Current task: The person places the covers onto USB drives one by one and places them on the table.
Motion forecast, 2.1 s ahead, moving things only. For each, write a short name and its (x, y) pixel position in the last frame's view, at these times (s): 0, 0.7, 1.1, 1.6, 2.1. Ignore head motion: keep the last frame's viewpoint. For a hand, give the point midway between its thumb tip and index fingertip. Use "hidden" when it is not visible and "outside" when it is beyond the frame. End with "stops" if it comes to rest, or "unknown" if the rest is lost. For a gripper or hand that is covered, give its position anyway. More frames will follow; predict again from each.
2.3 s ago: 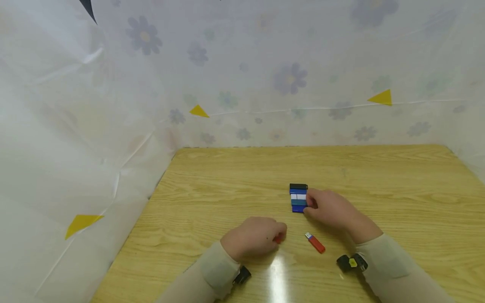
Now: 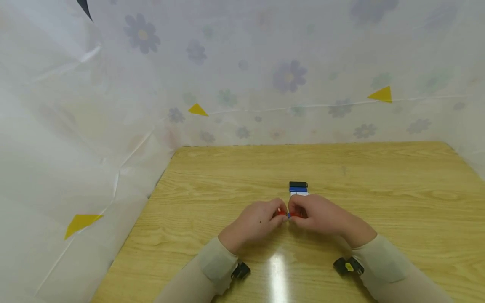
red USB drive: (296, 216) (293, 212) (289, 208) (288, 210) (291, 215)
right hand: (294, 218) (288, 212) (290, 205) (289, 207) (291, 219)

